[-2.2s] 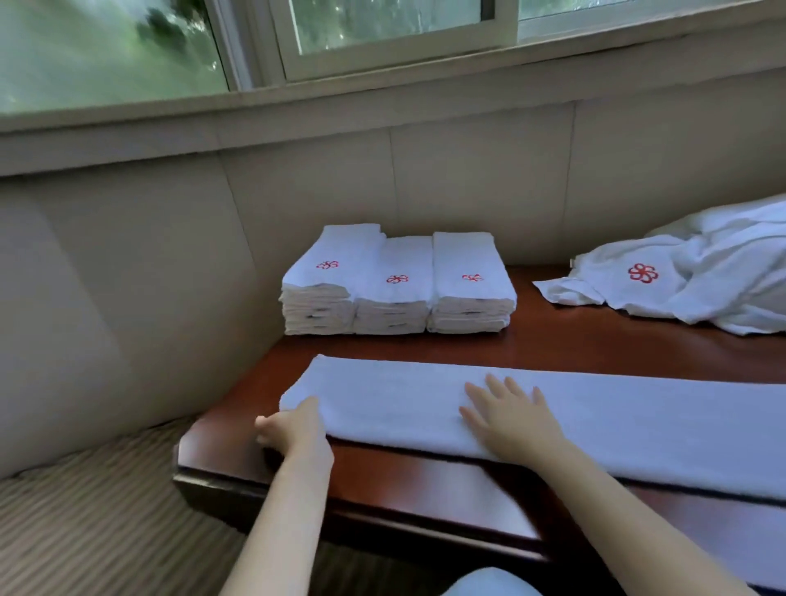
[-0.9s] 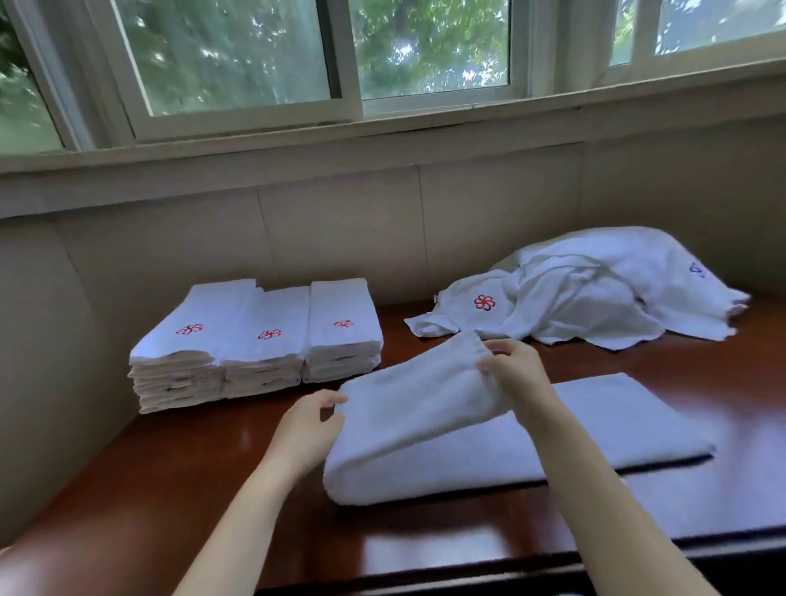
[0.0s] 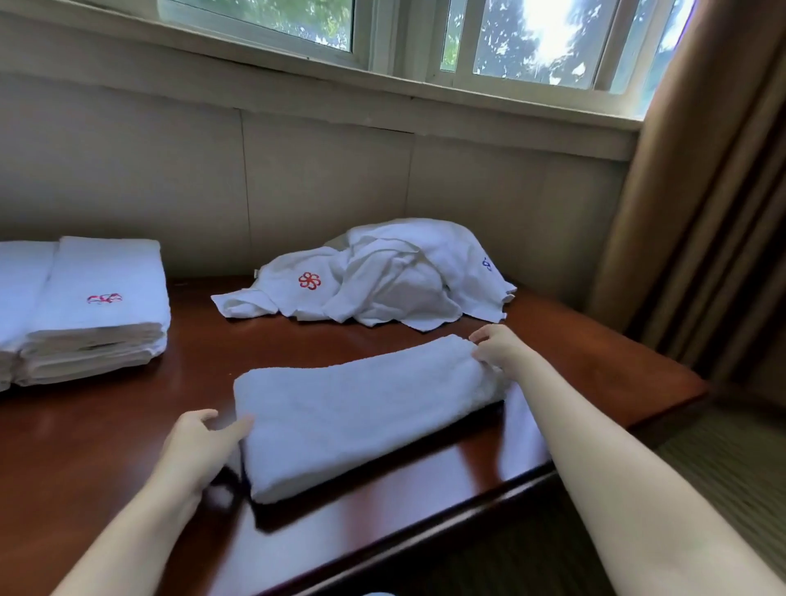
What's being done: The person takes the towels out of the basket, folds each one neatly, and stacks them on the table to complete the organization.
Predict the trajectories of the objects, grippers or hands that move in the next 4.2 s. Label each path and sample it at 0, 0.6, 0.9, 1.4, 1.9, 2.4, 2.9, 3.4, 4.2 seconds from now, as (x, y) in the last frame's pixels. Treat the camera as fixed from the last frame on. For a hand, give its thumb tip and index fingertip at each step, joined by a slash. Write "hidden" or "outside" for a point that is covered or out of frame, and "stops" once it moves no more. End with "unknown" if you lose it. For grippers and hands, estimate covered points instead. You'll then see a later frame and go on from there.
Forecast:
white towel with red flower emblem: (366, 412) (319, 424) (329, 413) (332, 415) (324, 414) (306, 392) (278, 436) (282, 438) (276, 446)
left hand: (256, 420)/(218, 416) (210, 410)/(154, 410) (226, 419)/(164, 413) (224, 421)/(189, 445) (219, 426)/(194, 433) (105, 340)/(128, 351) (113, 431)/(110, 416) (162, 452)/(161, 447) (173, 467)/(192, 411)
right hand: (481, 354)/(468, 343) (443, 358)/(427, 340) (449, 344)/(436, 330) (456, 363)/(455, 362) (356, 387)/(357, 357) (237, 357)/(233, 363) (395, 391)/(411, 389) (300, 376)/(305, 353) (324, 393)/(350, 373)

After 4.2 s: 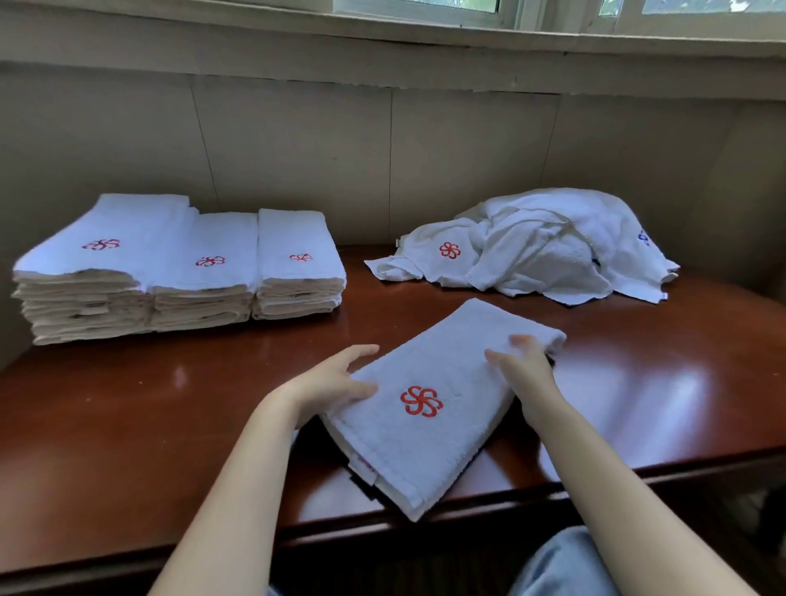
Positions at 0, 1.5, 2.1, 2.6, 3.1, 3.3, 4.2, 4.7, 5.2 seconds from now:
white towel with red flower emblem: (442, 391) (238, 253) (229, 247) (212, 239) stops
white towel with red flower emblem: (446, 254) (446, 254) (446, 254) (446, 254) (446, 254) (446, 254) (409, 309) (377, 357) (337, 395)
left hand: (376, 391)/(382, 351) (174, 252)/(180, 238) (162, 252)/(166, 258) (165, 267)/(168, 239) (283, 268)/(293, 253) (382, 271)/(395, 255) (360, 370)/(375, 379) (306, 368)/(304, 365) (229, 408)/(247, 401)
right hand: (483, 351)/(504, 337) (250, 221)/(249, 211) (254, 222)/(250, 218) (208, 250)/(216, 244) (353, 273)/(342, 274) (470, 275)/(466, 270) (467, 331)/(443, 307) (345, 395)/(367, 407) (405, 364)/(405, 324)

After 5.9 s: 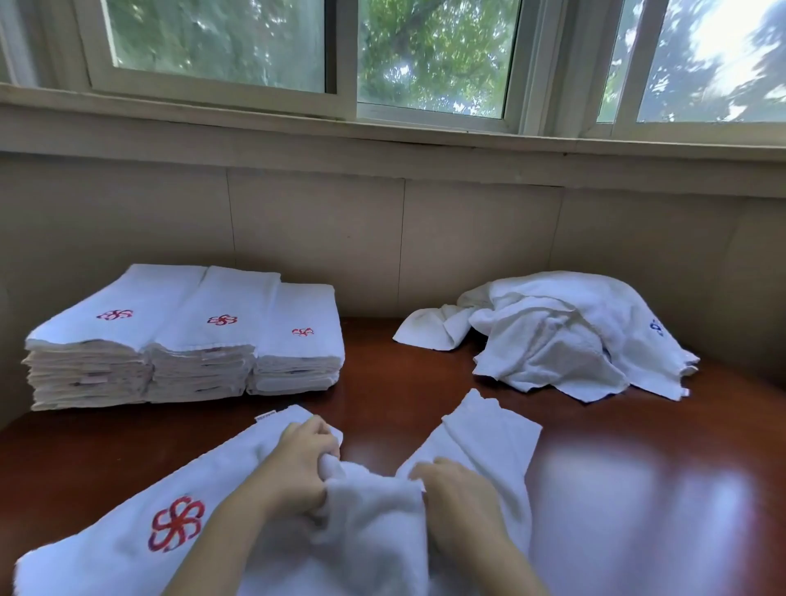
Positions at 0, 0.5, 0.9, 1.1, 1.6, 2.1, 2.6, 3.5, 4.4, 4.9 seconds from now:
white towel with red flower emblem: (362, 522) (329, 540) (320, 478) (316, 495) (346, 534) (347, 437) (349, 501) (318, 545) (293, 548) (285, 537)
left hand: (331, 468)/(331, 471) (235, 432)/(244, 428) (185, 426)/(192, 396) (237, 460)/(253, 414) (255, 514)/(262, 500) (213, 377)/(221, 377) (186, 590)/outside (129, 509)/(146, 486) (106, 511)/(84, 515) (83, 502)/(55, 463)
right hand: (416, 481)/(408, 477) (405, 499)/(411, 497) (482, 471)/(474, 448) (449, 480)/(436, 473) (446, 478)/(445, 479) (470, 384)/(470, 368) (505, 570)/(531, 593) (424, 480)/(441, 475) (376, 420)/(383, 417) (316, 445)/(331, 426)

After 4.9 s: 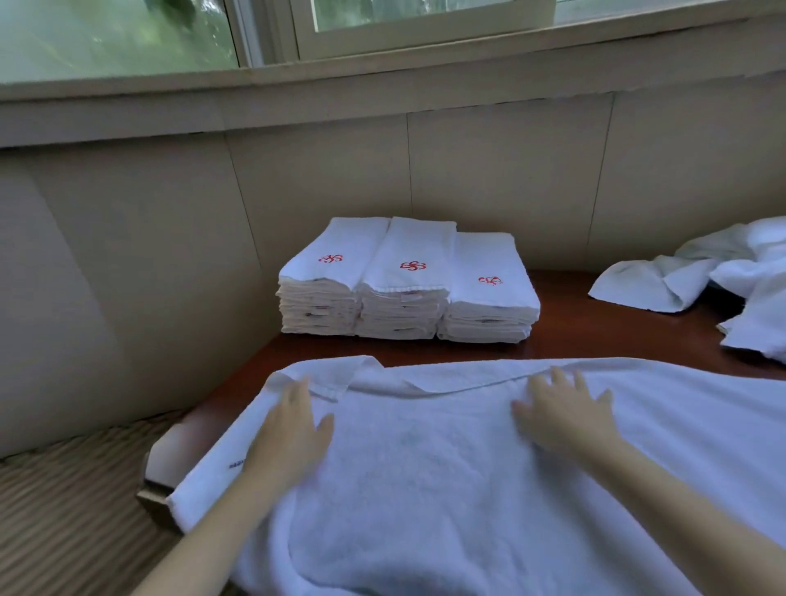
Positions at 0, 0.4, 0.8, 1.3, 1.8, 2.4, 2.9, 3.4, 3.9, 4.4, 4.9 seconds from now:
white towel with red flower emblem: (479, 479) (480, 468) (456, 455) (455, 444) (463, 465) (514, 492) (542, 484) (523, 473) (512, 456) (524, 451) (522, 460)
left hand: (327, 408)/(306, 374) (350, 382)/(347, 358) (185, 473)/(219, 418) (337, 341)/(334, 341) (258, 378)/(270, 367) (512, 404)/(514, 390) (638, 435)/(629, 403) (566, 432)/(569, 400) (491, 397)/(502, 369) (494, 389)/(509, 358) (460, 401)/(505, 373)
right hand: (517, 399)/(529, 382) (482, 378)/(494, 359) (492, 376)/(502, 358) (551, 357)/(544, 354) (563, 391)/(558, 386) (627, 446)/(611, 425) outside outside (773, 360)/outside outside outside

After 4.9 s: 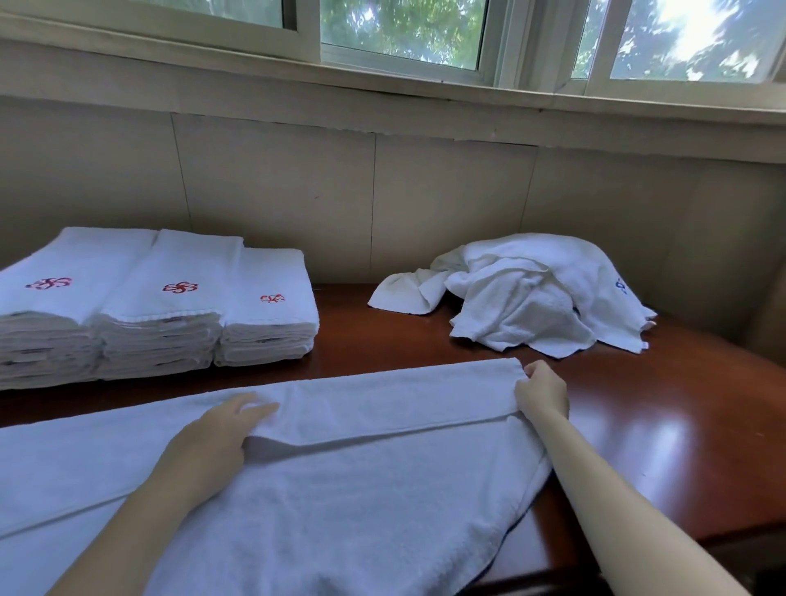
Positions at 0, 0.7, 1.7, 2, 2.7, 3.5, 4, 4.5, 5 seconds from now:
white towel with red flower emblem: (301, 473) (282, 497) (270, 500) (276, 497) (261, 499) (312, 489) (330, 484) (316, 427) (304, 409)
left hand: (230, 432)/(280, 392) outside outside (151, 439)/(141, 411) (116, 463)/(125, 460) (214, 575)/(238, 493) outside outside (31, 403)/(35, 380)
right hand: (527, 383)/(527, 374) (363, 387)/(361, 377) (244, 429)/(257, 424) (219, 466)/(231, 417) (314, 441)/(309, 422) (427, 447)/(427, 453) outside/(207, 559) (363, 374)/(362, 384) (341, 362)/(360, 367)

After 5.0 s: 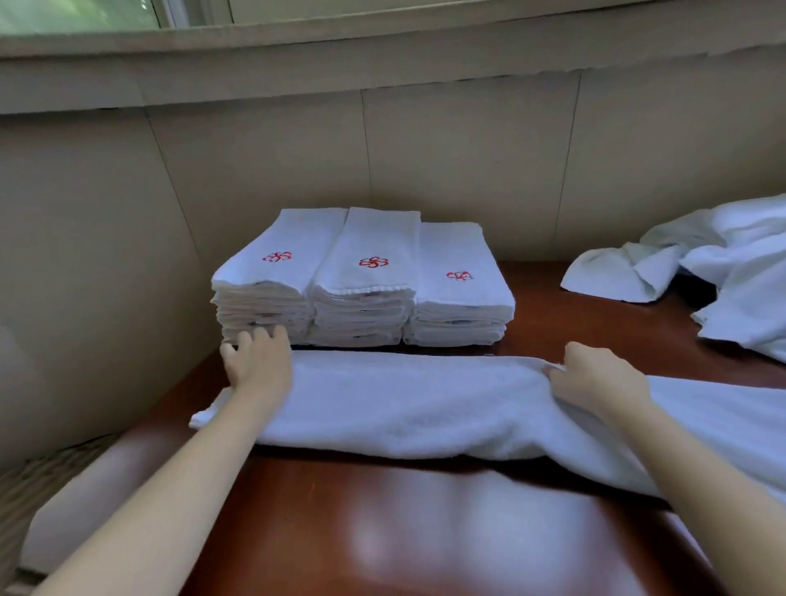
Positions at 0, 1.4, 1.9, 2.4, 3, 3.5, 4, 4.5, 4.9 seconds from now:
white towel with red flower emblem: (504, 408) (550, 487) (521, 459) (487, 435) (490, 439) (514, 442) (518, 445) (577, 447) (540, 447)
left hand: (270, 361)/(271, 341) (541, 411)/(535, 405) (499, 416)/(496, 397) (445, 403)/(428, 368) (439, 402)/(433, 367) (610, 438)/(583, 391) (497, 416)/(488, 380) (392, 397)/(380, 373) (243, 424)/(241, 441)
right hand: (547, 357)/(571, 367) outside (560, 443)/(567, 404) (543, 404)/(536, 375) outside outside outside (472, 397)/(483, 364) (414, 421)/(420, 388)

